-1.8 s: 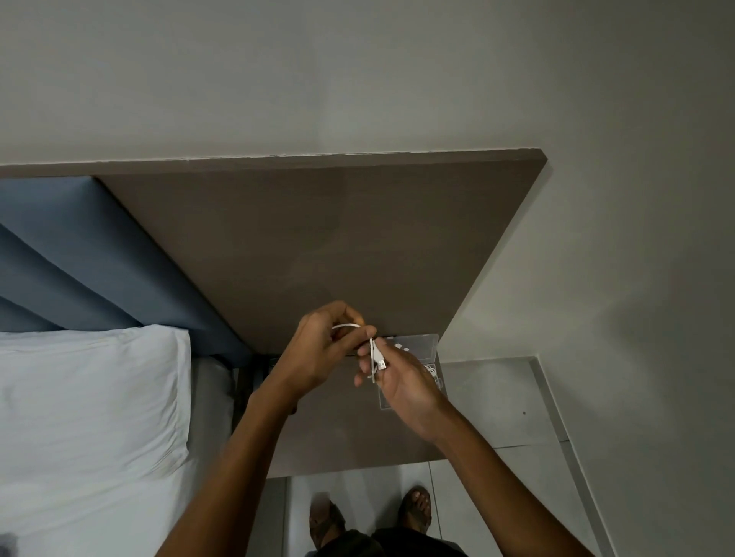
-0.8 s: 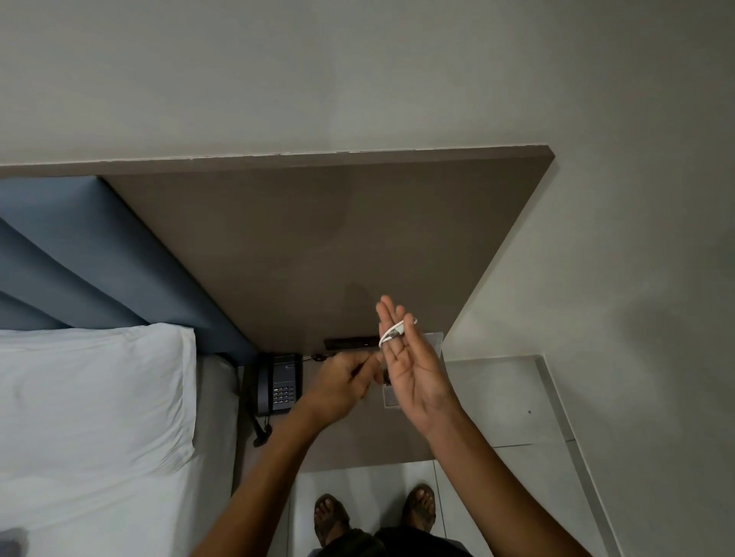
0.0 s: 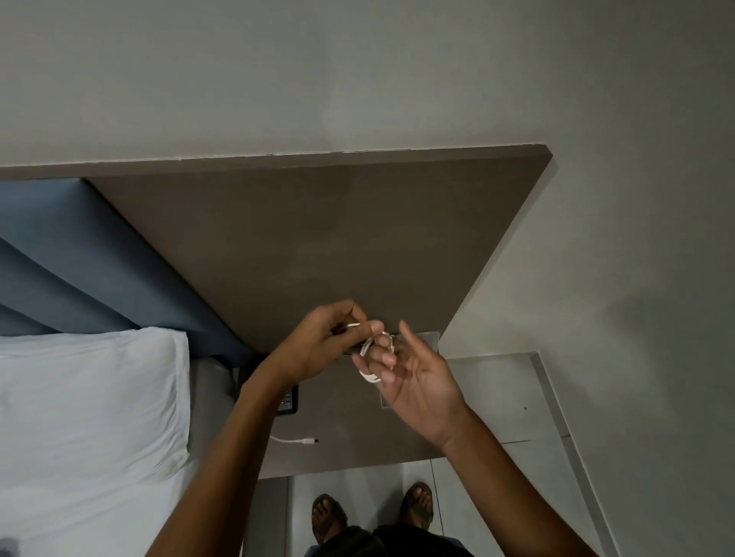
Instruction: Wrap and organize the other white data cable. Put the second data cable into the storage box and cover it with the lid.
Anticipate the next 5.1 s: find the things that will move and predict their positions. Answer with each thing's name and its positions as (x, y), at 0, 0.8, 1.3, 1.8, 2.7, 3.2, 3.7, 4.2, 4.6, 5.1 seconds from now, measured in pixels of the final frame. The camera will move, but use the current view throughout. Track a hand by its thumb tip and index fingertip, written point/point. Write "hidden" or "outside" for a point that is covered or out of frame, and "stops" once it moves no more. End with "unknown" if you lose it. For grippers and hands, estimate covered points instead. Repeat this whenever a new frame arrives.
white data cable: (374, 356) (374, 354) (380, 338) (381, 338) (356, 374) (371, 387) (436, 387) (444, 391) (437, 390) (434, 393)
left hand: (376, 326)/(365, 335) (369, 332)/(362, 347) (362, 324)/(356, 351) (376, 352)/(373, 370) (358, 339)/(357, 346) (359, 367)/(382, 376) (422, 382)/(430, 376) (435, 387)/(437, 381) (431, 385)/(433, 382) (429, 387)/(427, 384)
right hand: (393, 327)/(377, 348) (383, 327)/(351, 336) (398, 314)/(380, 327) (387, 316)/(353, 329) (357, 342)/(357, 374) (381, 358)/(380, 379) (438, 362)/(428, 382) (451, 386)/(447, 382) (443, 385)/(441, 387) (438, 392)/(440, 391)

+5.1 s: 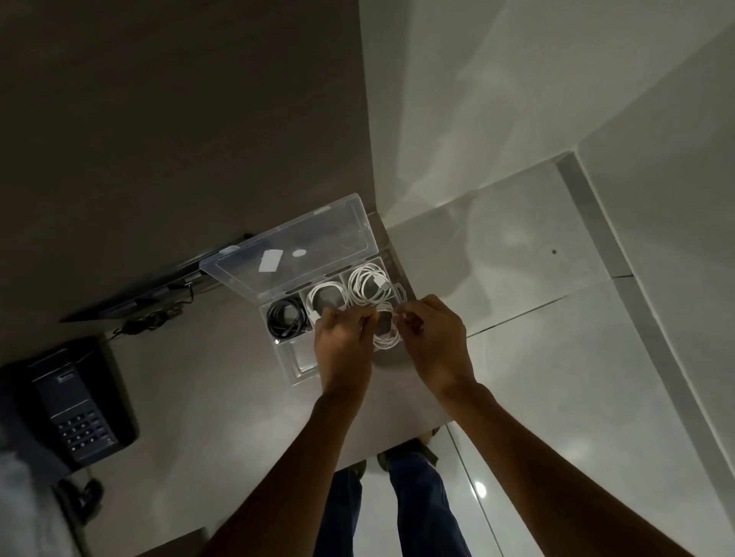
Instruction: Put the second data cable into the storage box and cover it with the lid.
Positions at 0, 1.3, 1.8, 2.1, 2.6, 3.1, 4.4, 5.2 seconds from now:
left hand: (372, 317)/(368, 313) (373, 329)/(375, 311) (377, 339)/(378, 318) (376, 337)/(378, 318) (368, 329)/(370, 318) (371, 328)/(371, 311) (359, 318)/(359, 303) (365, 304)/(363, 303)
right hand: (396, 320)/(400, 314) (383, 332)/(392, 305) (398, 335)/(397, 308) (384, 335)/(390, 306) (380, 316)/(394, 302) (392, 318)/(407, 302) (390, 310)/(399, 304) (394, 312)/(401, 304)

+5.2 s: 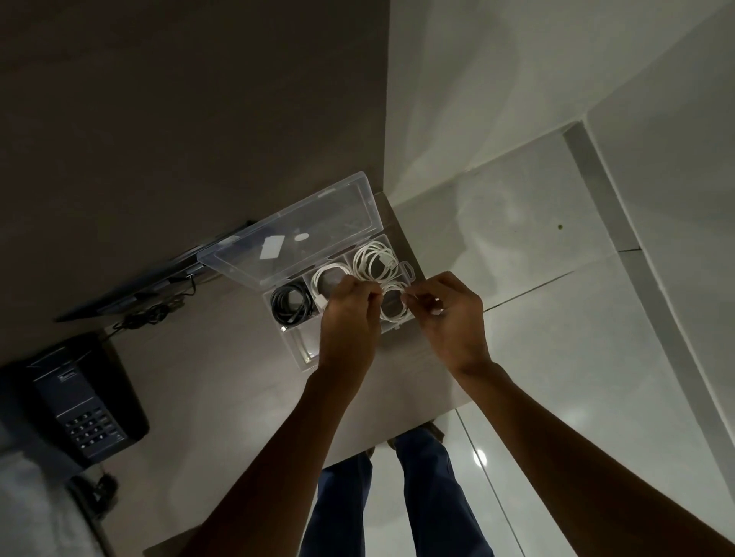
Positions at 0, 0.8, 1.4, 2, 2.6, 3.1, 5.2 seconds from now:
white data cable: (393, 303) (394, 301) (390, 302) (369, 268) stops
clear plastic storage box with hinged lid: (335, 292) (335, 292) (340, 292) (343, 290) (343, 294) (338, 293) (319, 265)
left hand: (377, 290)/(374, 289) (382, 297)/(379, 297) (304, 239)/(292, 224) (355, 336)/(355, 317) (353, 356)/(363, 316) (328, 350)/(332, 314) (306, 324)/(298, 290)
right hand: (407, 297)/(413, 288) (405, 295)/(410, 290) (402, 295)/(404, 286) (401, 299)/(423, 291) (424, 322)/(414, 291) (401, 315)/(407, 280) (384, 293)/(382, 257)

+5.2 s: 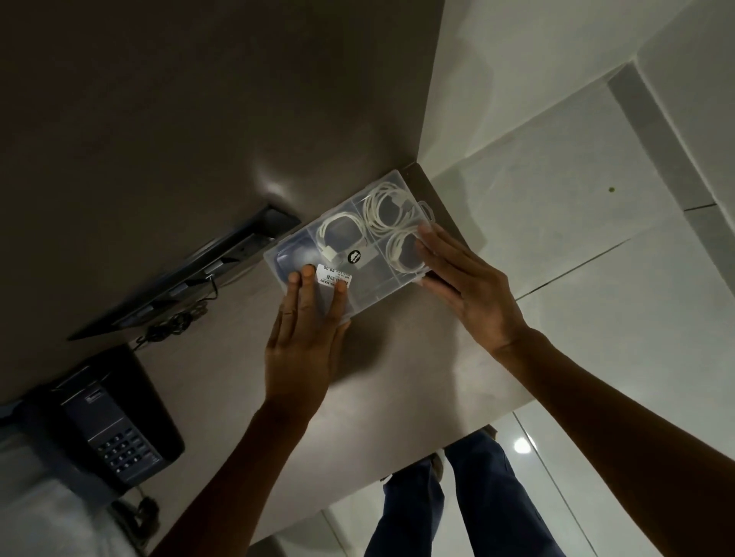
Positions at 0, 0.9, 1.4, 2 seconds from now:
left hand: (343, 321)/(330, 284) (329, 326)/(310, 283) (332, 330)/(308, 282) (333, 333)/(301, 281)
right hand: (429, 279)/(425, 237) (347, 317)/(359, 258) (348, 314)/(358, 260) (340, 353)/(364, 277)

